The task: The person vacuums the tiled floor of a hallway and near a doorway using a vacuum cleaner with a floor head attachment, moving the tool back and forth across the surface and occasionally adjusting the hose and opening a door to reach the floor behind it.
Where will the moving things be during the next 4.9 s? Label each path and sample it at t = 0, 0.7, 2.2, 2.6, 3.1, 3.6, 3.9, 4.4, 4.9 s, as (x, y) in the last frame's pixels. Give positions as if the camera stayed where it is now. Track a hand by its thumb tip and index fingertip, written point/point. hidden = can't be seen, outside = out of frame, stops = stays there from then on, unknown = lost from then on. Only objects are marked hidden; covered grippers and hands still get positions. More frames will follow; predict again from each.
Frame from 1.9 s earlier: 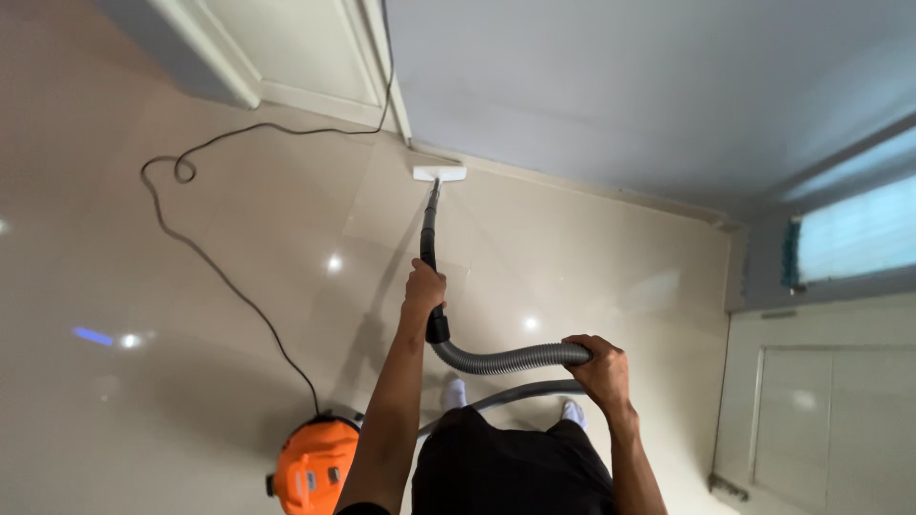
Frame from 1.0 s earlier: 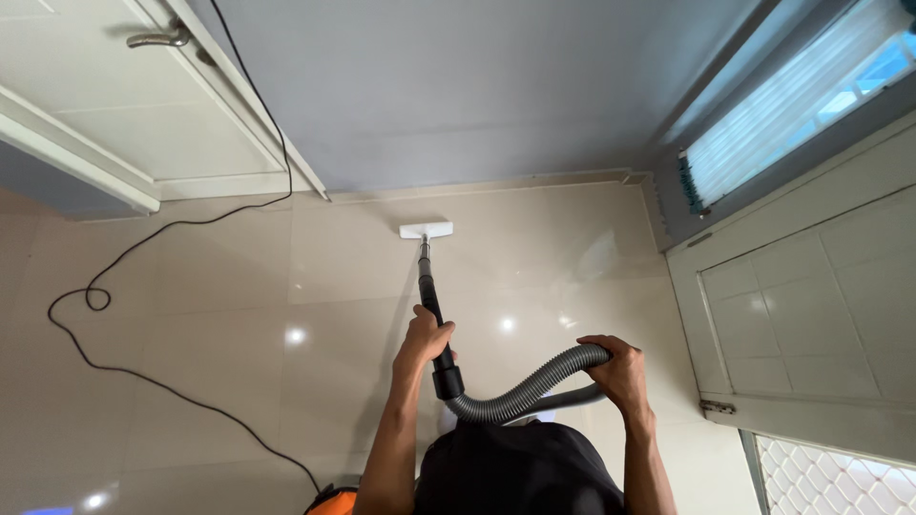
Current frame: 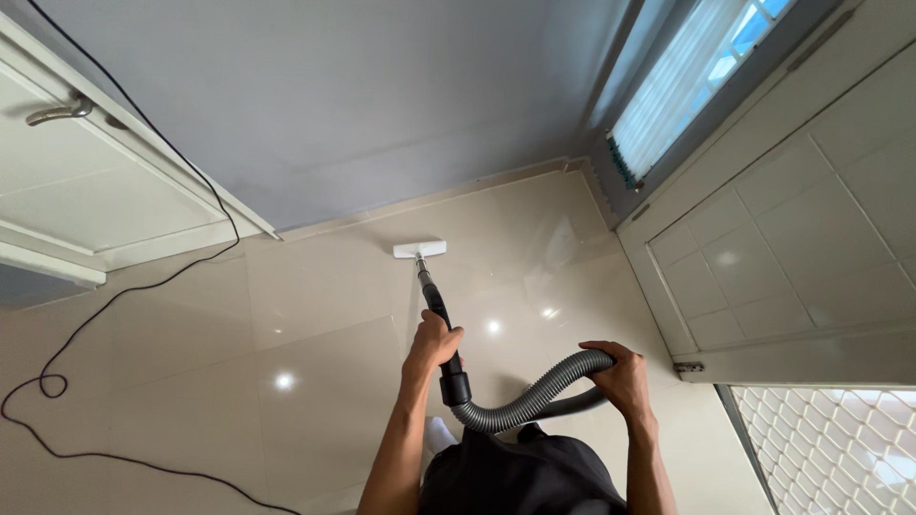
black vacuum wand with white floor head: (432, 298) (451, 282) (537, 279) (518, 268) (523, 288) (500, 325) (504, 317) (518, 384) (537, 383)
grey ribbed vacuum hose: (541, 392) (538, 391) (558, 421) (544, 411) (517, 447) (503, 484) (505, 486) outside outside
left hand: (457, 328)/(429, 324) (470, 317)/(446, 309) (527, 319)/(506, 286) (505, 314)/(485, 296) (510, 329)/(496, 309) (492, 356)/(477, 331) (491, 361)/(476, 334) (497, 435)/(486, 407) (513, 419)/(507, 386)
right hand: (579, 366)/(584, 345) (584, 376)/(593, 355) (606, 427)/(612, 401) (589, 426)/(598, 404) (577, 475)/(591, 454) outside/(585, 491) outside/(570, 510) outside outside

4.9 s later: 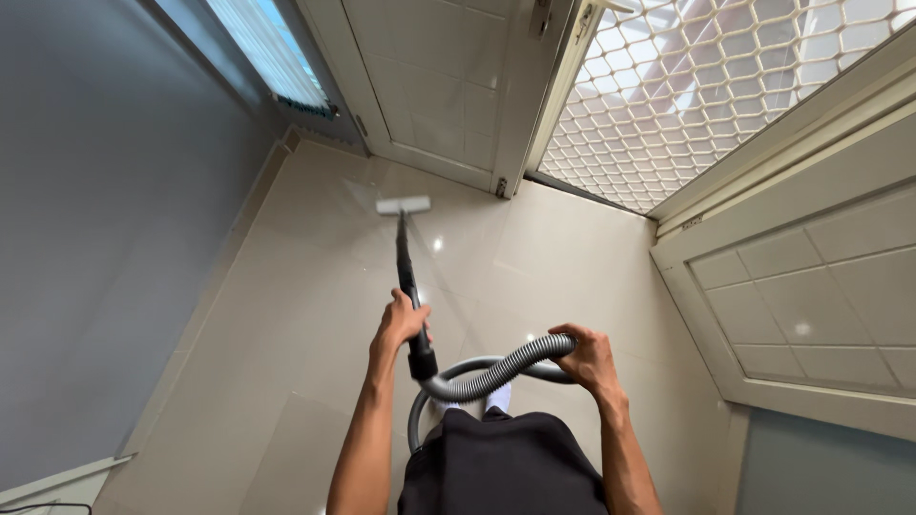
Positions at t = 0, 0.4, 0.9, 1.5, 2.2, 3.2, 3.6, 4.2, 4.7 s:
black vacuum wand with white floor head: (406, 272) (423, 271) (418, 285) (409, 288) (377, 287) (356, 310) (335, 318) (304, 342) (301, 363)
grey ribbed vacuum hose: (501, 372) (503, 376) (501, 387) (481, 385) (465, 356) (468, 340) (454, 345) (413, 348) (416, 345)
left hand: (422, 307)/(400, 298) (441, 313)/(418, 304) (433, 328)/(412, 315) (420, 326)/(405, 327) (397, 317)/(382, 321) (388, 330)/(378, 343) (368, 333)/(360, 348) (341, 351)/(326, 370) (342, 367)/(336, 384)
right hand: (550, 347)/(550, 330) (545, 354)/(546, 339) (546, 359)/(548, 348) (516, 350)/(514, 335) (491, 318)/(485, 302) (485, 293)/(474, 280) (474, 309)/(467, 290) (426, 310)/(414, 301) (417, 300)/(406, 291)

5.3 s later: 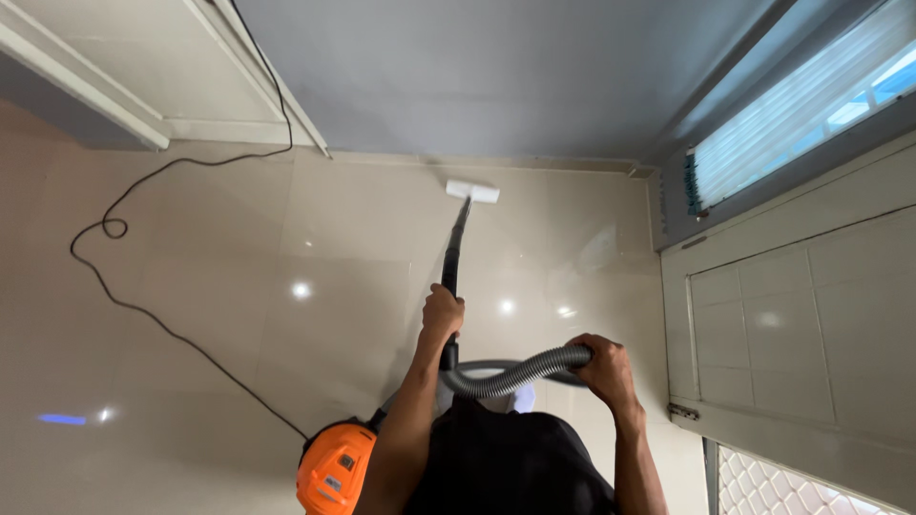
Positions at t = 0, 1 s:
right hand: (567, 360)/(570, 347) (573, 337)/(575, 319)

